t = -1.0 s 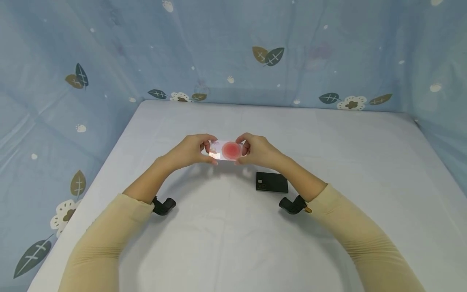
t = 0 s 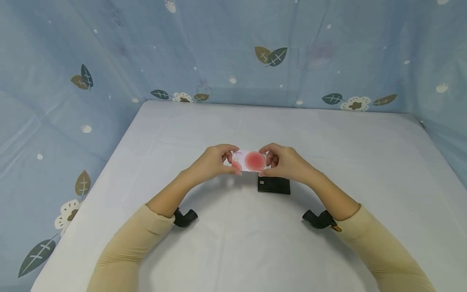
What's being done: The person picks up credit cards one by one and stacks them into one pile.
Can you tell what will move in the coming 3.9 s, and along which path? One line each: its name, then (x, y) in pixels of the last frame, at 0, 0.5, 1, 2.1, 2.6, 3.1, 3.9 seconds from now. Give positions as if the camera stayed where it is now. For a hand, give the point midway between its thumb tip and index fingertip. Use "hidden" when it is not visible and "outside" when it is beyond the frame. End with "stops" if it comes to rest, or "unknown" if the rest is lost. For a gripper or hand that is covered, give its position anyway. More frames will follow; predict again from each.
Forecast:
white card with red circles: (249, 161) (260, 166) (269, 174) (273, 180) stops
left hand: (239, 162) (250, 168) (258, 175) (262, 181) stops
right hand: (259, 165) (271, 171) (279, 179) (283, 184) (283, 187) stops

